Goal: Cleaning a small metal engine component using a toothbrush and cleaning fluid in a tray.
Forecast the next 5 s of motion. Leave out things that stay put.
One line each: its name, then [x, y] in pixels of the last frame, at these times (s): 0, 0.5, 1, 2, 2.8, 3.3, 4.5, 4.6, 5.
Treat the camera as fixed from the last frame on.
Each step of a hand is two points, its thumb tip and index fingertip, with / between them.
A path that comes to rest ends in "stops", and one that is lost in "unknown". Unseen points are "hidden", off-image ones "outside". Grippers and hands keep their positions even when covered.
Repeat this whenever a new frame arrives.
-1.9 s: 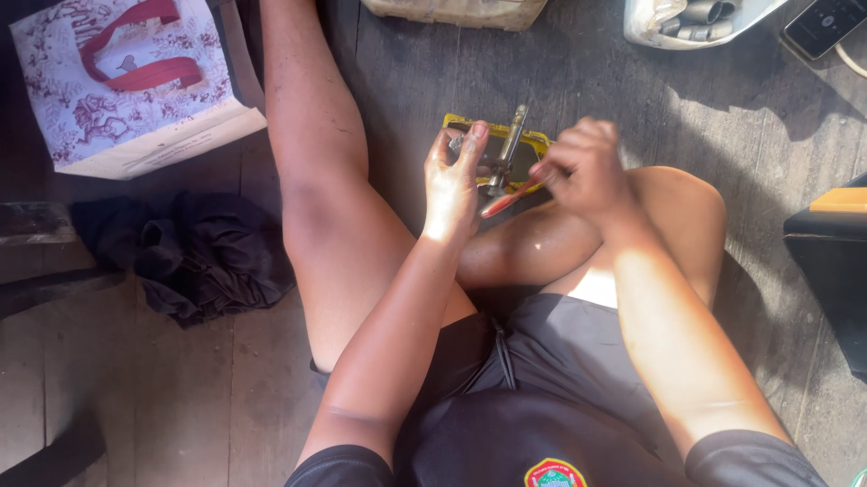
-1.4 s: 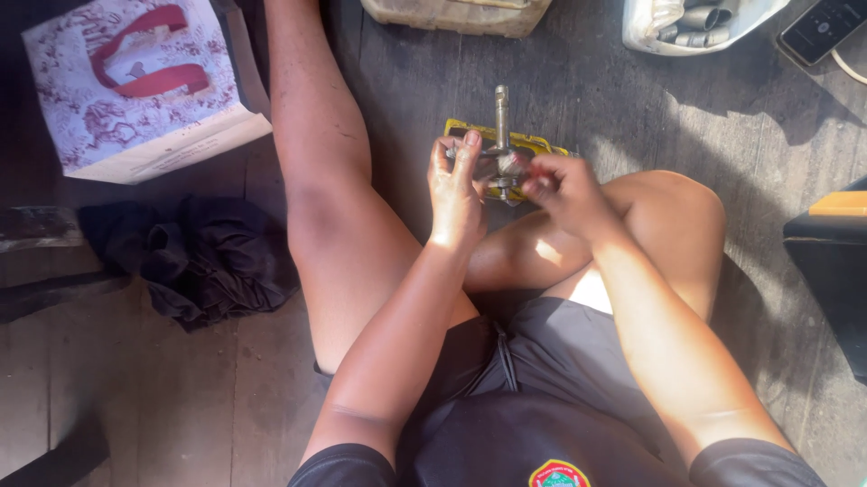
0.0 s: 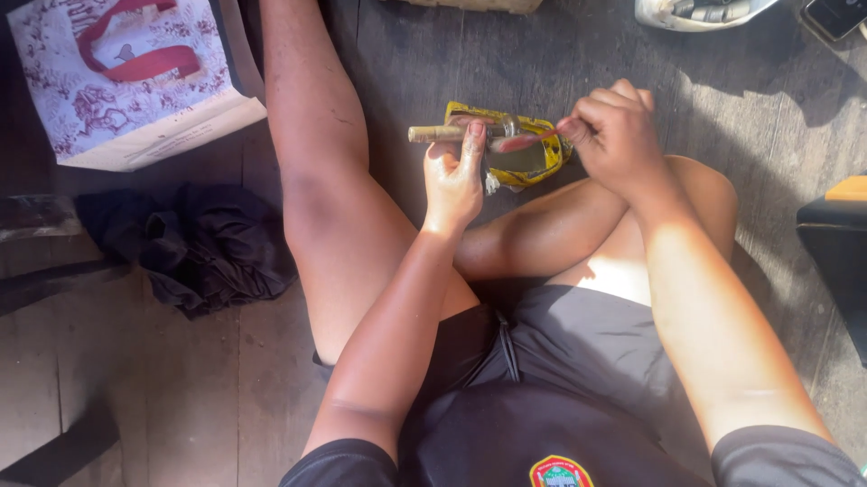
metal shaft with toothed sector gear: [481, 137] [486, 143] [495, 160] [494, 163] [495, 163] [491, 156] [491, 165] [487, 158] [482, 158]
red toothbrush: [545, 135] [546, 140] [547, 155] [551, 161] [554, 156] [564, 146] [555, 166] [563, 151] [547, 151]
left hand: [477, 132]/[489, 135] [487, 140]/[493, 141] [506, 160]/[499, 177] [510, 166]/[506, 180] [509, 164]/[505, 179] [497, 151]/[502, 167] [491, 149]/[511, 167] [490, 148]/[512, 165] [477, 142]/[508, 159]
right hand: [560, 121]/[578, 132] [555, 128]/[574, 140] [550, 131]/[567, 140] [563, 123]/[586, 144] [558, 124]/[579, 143] [570, 115]/[587, 138] [558, 126]/[579, 157] [565, 120]/[581, 155] [556, 117]/[561, 158]

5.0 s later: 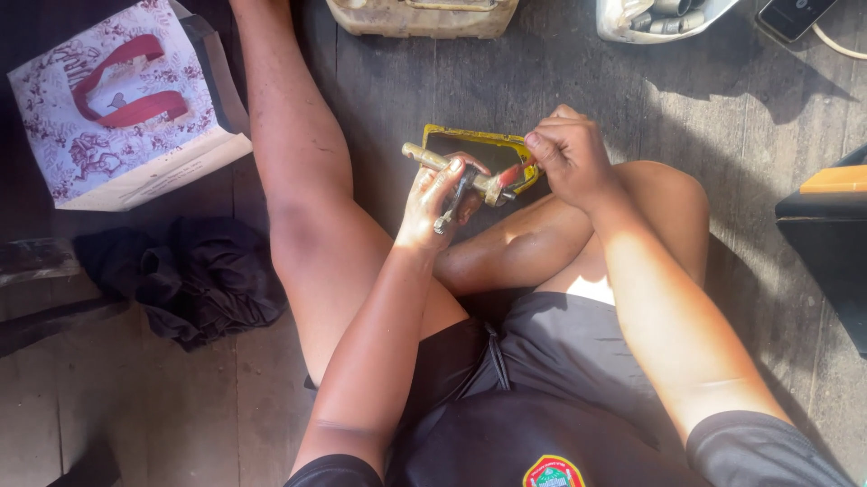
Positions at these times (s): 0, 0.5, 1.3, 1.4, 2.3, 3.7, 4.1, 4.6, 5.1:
metal shaft with toothed sector gear: [463, 176] [456, 165] [455, 162] [456, 162] [463, 172] [470, 176] [469, 173] [467, 167] [477, 162]
red toothbrush: [527, 165] [525, 140] [531, 162] [532, 161] [535, 171] [536, 172] [549, 151] [552, 145] [531, 173]
left hand: [456, 161]/[488, 175] [453, 152]/[478, 162] [453, 157]/[468, 163] [454, 157]/[469, 164] [475, 166]/[477, 169] [485, 172]/[485, 174] [481, 170]/[484, 174] [466, 157]/[480, 168] [454, 141]/[492, 163]
right hand: [531, 133]/[542, 170] [536, 117]/[556, 156] [538, 133]/[567, 150] [536, 139]/[561, 152] [548, 129]/[576, 150] [548, 132]/[574, 151] [552, 127]/[576, 145] [557, 124]/[574, 142] [497, 182]/[506, 159]

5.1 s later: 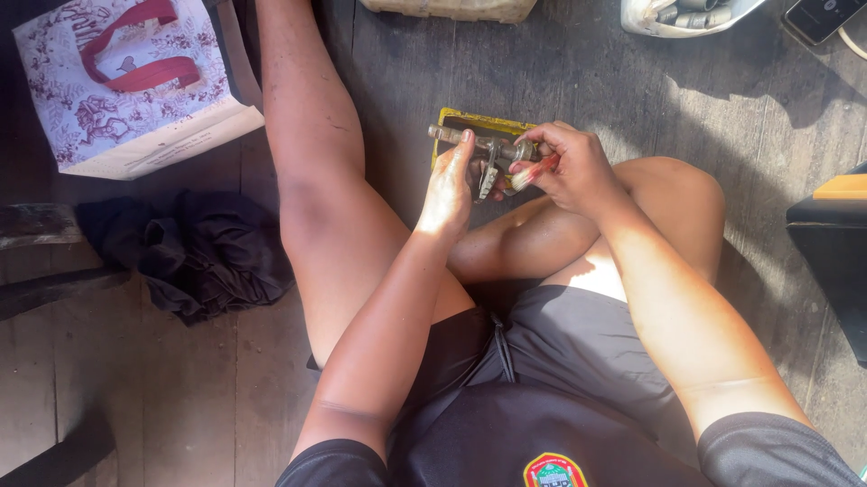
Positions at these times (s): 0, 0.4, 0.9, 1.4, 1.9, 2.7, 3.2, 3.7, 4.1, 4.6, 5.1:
metal shaft with toothed sector gear: [490, 152] [520, 155] [536, 156] [534, 156] [472, 157] [475, 179] [475, 183] [472, 182] [470, 185] [469, 167] [471, 178]
red toothbrush: [545, 165] [605, 130] [587, 123] [579, 136] [533, 165] [525, 190] [541, 166] [547, 170] [535, 175] stops
left hand: [469, 128]/[506, 153] [522, 173]/[519, 144] [475, 162]/[524, 150] [518, 166]/[523, 143] [436, 134]/[454, 162] [423, 136]/[464, 163] [425, 137]/[461, 172] [425, 138]/[452, 177] [423, 134]/[454, 175] [418, 130]/[459, 159] [419, 139]/[460, 162]
right hand: [509, 173]/[519, 150] [546, 129]/[539, 162] [571, 130]/[549, 164] [532, 139]/[524, 173] [551, 167]/[546, 181] [546, 188]/[551, 194] [559, 186]/[564, 189] [564, 186]/[568, 193] [559, 176]/[564, 187] [549, 194]/[552, 196] [554, 185]/[562, 193]

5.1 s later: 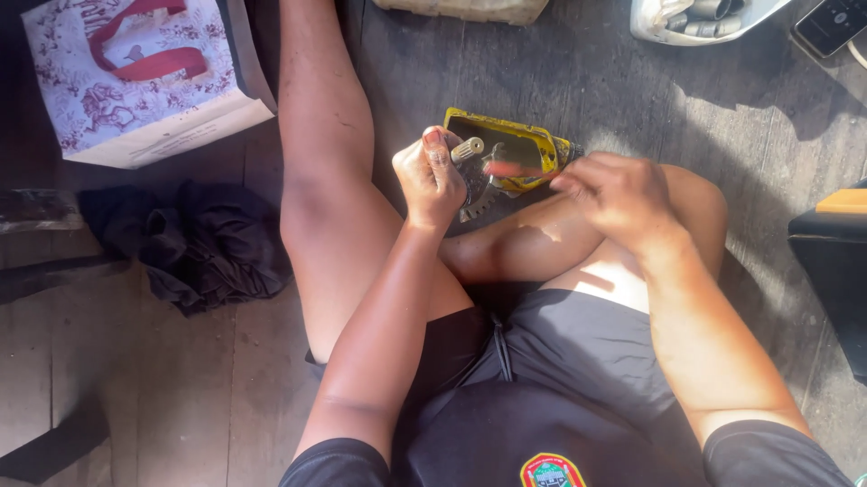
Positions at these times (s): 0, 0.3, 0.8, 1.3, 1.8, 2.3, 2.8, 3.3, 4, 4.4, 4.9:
metal shaft with toothed sector gear: [474, 174] [479, 174] [492, 153] [498, 156] [502, 157] [498, 149] [488, 154] [485, 171] [490, 180] stops
red toothbrush: [536, 173] [519, 201] [531, 167] [544, 179] [555, 170] [560, 159] [541, 174] [538, 190] [525, 204] [522, 184] [522, 198]
left hand: [423, 134]/[463, 158] [449, 125]/[476, 154] [486, 143]/[493, 162] [490, 147]/[484, 160] [508, 160]/[487, 166] [507, 156]/[490, 152] [505, 146]/[479, 156] [491, 169]/[465, 171] [445, 142]/[470, 178] [443, 134]/[472, 176] [451, 134]/[470, 175]
right hand: [557, 184]/[564, 193] [548, 195]/[555, 195] [545, 166]/[549, 171] [562, 175]/[565, 185] [565, 178]/[573, 179] [578, 158]/[586, 151] [560, 172]/[564, 180] [560, 175]/[566, 175] [555, 188]/[557, 189] [543, 179]/[554, 175] [543, 188]/[561, 185]

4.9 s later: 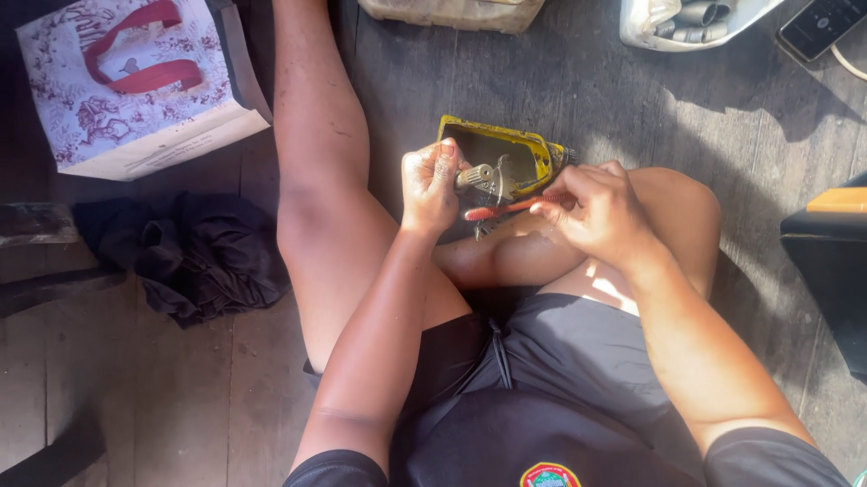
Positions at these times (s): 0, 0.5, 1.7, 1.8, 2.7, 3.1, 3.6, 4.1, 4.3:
red toothbrush: [519, 206] [535, 202] [531, 194] [528, 201] [538, 177] [538, 180] [550, 159] [537, 177] [539, 172]
right hand: [540, 196]/[557, 193] [548, 203]/[565, 199] [539, 205]/[557, 205] [544, 196]/[563, 195] [554, 190]/[571, 188] [549, 197]/[560, 196] [556, 189]/[567, 189] [550, 193]/[564, 191] [547, 194]/[560, 193]

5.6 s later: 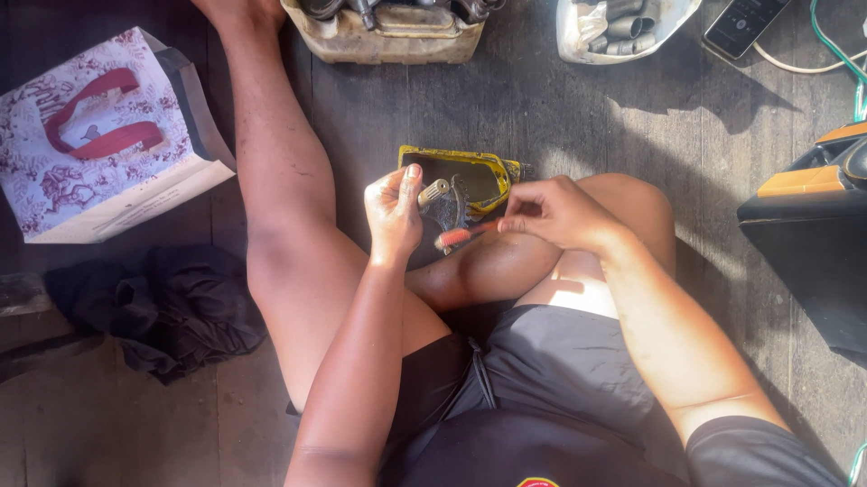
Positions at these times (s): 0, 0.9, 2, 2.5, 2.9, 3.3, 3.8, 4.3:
red toothbrush: [485, 226] [486, 229] [495, 194] [481, 220] [487, 200] [492, 192] [489, 208] [489, 211]

